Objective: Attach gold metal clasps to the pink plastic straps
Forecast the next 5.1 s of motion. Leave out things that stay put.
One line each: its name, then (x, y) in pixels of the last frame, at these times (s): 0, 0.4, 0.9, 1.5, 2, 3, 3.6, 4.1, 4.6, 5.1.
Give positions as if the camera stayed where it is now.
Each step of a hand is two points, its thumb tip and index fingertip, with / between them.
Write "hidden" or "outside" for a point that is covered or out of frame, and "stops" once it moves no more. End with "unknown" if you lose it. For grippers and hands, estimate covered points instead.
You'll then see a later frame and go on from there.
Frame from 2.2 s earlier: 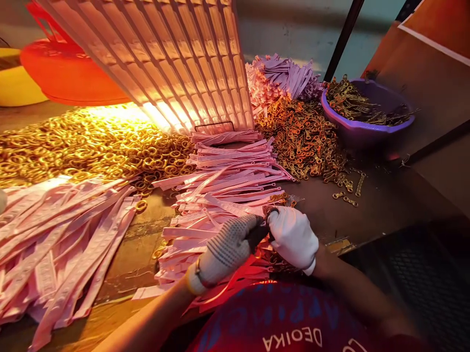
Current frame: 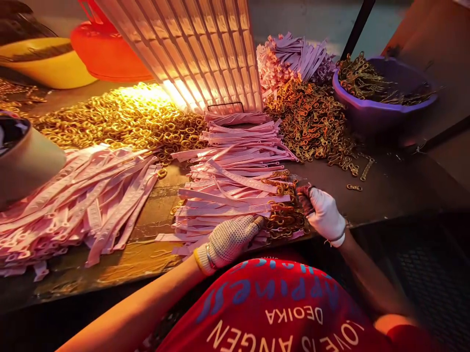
bunch of gold rings: hidden hidden hidden (233, 217) (238, 198) hidden (232, 182) hidden hidden hidden
gold metal clasp: (300, 189) (275, 216) (273, 222) (267, 195) (267, 187) (287, 171) (264, 167) (264, 180) (266, 186) (279, 186)
pink plastic strap: hidden hidden hidden hidden hidden (235, 170) (219, 174) (227, 220) (227, 220) (238, 183)
left hand: (254, 232)/(263, 223) (264, 223)/(252, 237) (271, 228)/(261, 235) (263, 191)/(252, 209) (268, 176)/(257, 193) (276, 168)/(278, 169) (255, 159)/(253, 173) (261, 186)/(262, 195) (258, 187)/(259, 195) unknown
right hand: (303, 198)/(296, 192) (286, 228)/(273, 215) (277, 235)/(278, 229) (270, 207)/(273, 211) (273, 192)/(273, 202) (294, 190)/(286, 174) (276, 183)/(268, 177) (275, 183)/(269, 185) (276, 195)/(269, 193) (283, 194)/(279, 188)

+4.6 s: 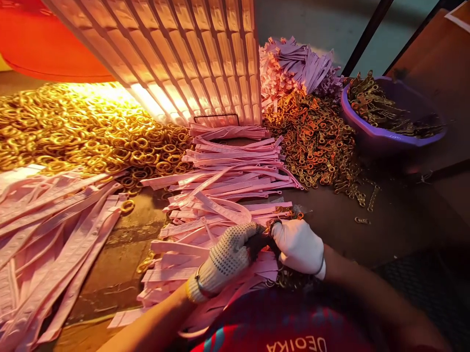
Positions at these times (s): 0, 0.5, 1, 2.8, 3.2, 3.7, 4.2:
bunch of gold rings: hidden hidden (231, 256) hidden hidden (247, 240) hidden
gold metal clasp: (270, 228) (287, 231) hidden hidden hidden hidden hidden
pink plastic strap: (224, 288) (238, 233) hidden hidden hidden hidden hidden
gold metal clasp: hidden hidden (359, 220) hidden (308, 206) (277, 208) (274, 220)
pink plastic strap: hidden hidden hidden (243, 207) (241, 211) (226, 237) (225, 280)
right hand: (284, 241)/(275, 237) (293, 243)/(288, 233) (368, 231)/(362, 224) unknown

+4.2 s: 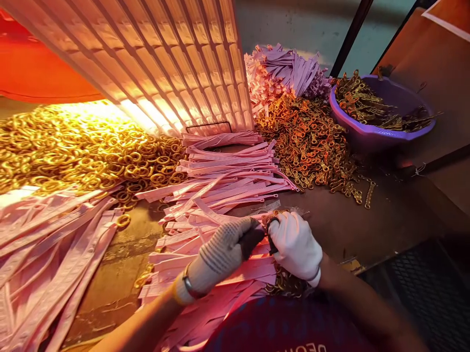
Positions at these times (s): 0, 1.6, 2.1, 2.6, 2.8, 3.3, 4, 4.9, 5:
bunch of gold rings: hidden (230, 248) (224, 260) (234, 268) (238, 270) (240, 268) hidden hidden hidden
gold metal clasp: hidden (338, 184) (338, 190) (270, 229) (269, 231) (272, 235) (296, 215) (275, 222) (271, 226)
pink plastic strap: hidden hidden hidden hidden hidden hidden (236, 189) (223, 301) (226, 299)
left hand: (264, 231)/(258, 242) (239, 211)/(253, 222) (243, 223)/(248, 235) (264, 228)/(257, 246) (265, 227)/(256, 254) (269, 229)/(261, 242) (275, 186)/(280, 181) (269, 240)/(267, 251) (265, 234)/(260, 252)
right hand: (275, 222)/(272, 230) (340, 195)/(335, 191) (341, 195)/(340, 195) (286, 231)/(278, 228) (282, 232)/(277, 238) (273, 247)/(276, 248) (300, 232)/(290, 223) (290, 242)/(280, 236) (286, 242)/(275, 235)

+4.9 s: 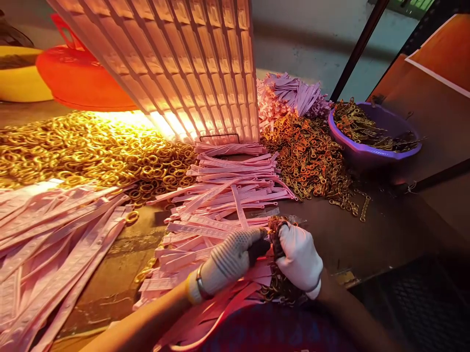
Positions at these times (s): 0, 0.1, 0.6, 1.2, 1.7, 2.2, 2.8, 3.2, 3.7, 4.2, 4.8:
bunch of gold rings: hidden hidden hidden (210, 263) (222, 272) (246, 252) (242, 282) hidden hidden hidden (239, 263)
gold metal clasp: (273, 228) (270, 231) (264, 236) hidden hidden hidden hidden hidden hidden hidden hidden
gold metal clasp: hidden hidden hidden (336, 194) (337, 202) (273, 229) (270, 246) (269, 242) (292, 212) (297, 214) (268, 227)
pink plastic strap: hidden hidden hidden hidden hidden hidden hidden hidden (237, 199) (242, 198) (225, 299)
left hand: (267, 243)/(265, 254) (264, 237)/(258, 254) (257, 244)/(262, 249) (229, 224)/(236, 235) (247, 234)/(249, 230) (268, 249)/(264, 223) (273, 246)/(276, 231) (272, 244)/(270, 239) (281, 200)/(284, 201) (280, 195)/(280, 198) (266, 223)/(256, 242)
right hand: (287, 248)/(278, 241) (283, 247)/(273, 240) (275, 253)/(269, 246) (334, 203)/(330, 198) (340, 205)/(337, 202) (264, 248)/(258, 237) (273, 252)/(264, 236) (282, 261)/(278, 252) (294, 223)/(291, 228) (299, 231)/(290, 217) (282, 245)/(274, 240)

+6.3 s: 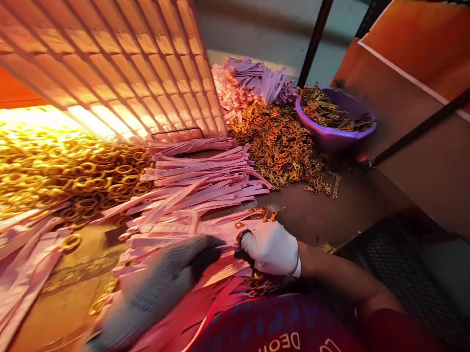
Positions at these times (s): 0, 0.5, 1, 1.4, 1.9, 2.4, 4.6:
bunch of gold rings: hidden (187, 274) (196, 284) (218, 277) (214, 264) hidden (178, 276)
gold metal clasp: hidden (315, 187) (286, 204) (238, 233) (241, 234) (265, 210) hidden
left hand: (212, 255)/(219, 250) (195, 222)/(216, 239) (221, 239)/(225, 241) (235, 237)/(232, 248) (235, 224)/(234, 227) unknown
right hand: (248, 250)/(246, 244) (317, 189)/(319, 186) unknown

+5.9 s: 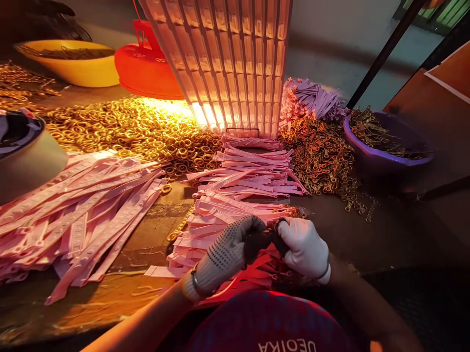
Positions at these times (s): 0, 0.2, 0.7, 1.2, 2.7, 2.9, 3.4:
gold metal clasp: (272, 227) (271, 228) (295, 202) (286, 195) (265, 222) (263, 218) (259, 226)
pink plastic strap: hidden hidden (241, 187) (237, 184) (230, 279) (230, 279) (227, 281)
left hand: (271, 231)/(261, 239) (268, 224)/(258, 235) (267, 193)/(272, 191) (273, 188)/(272, 187) (262, 231)/(257, 240) (261, 232)/(261, 240) (262, 234)/(258, 246)
right hand: (279, 234)/(277, 238) (270, 240)/(272, 241) (297, 207)/(291, 204) (290, 201)/(281, 197) (275, 236)/(268, 225) (274, 236)/(266, 220) (270, 240)/(264, 231)

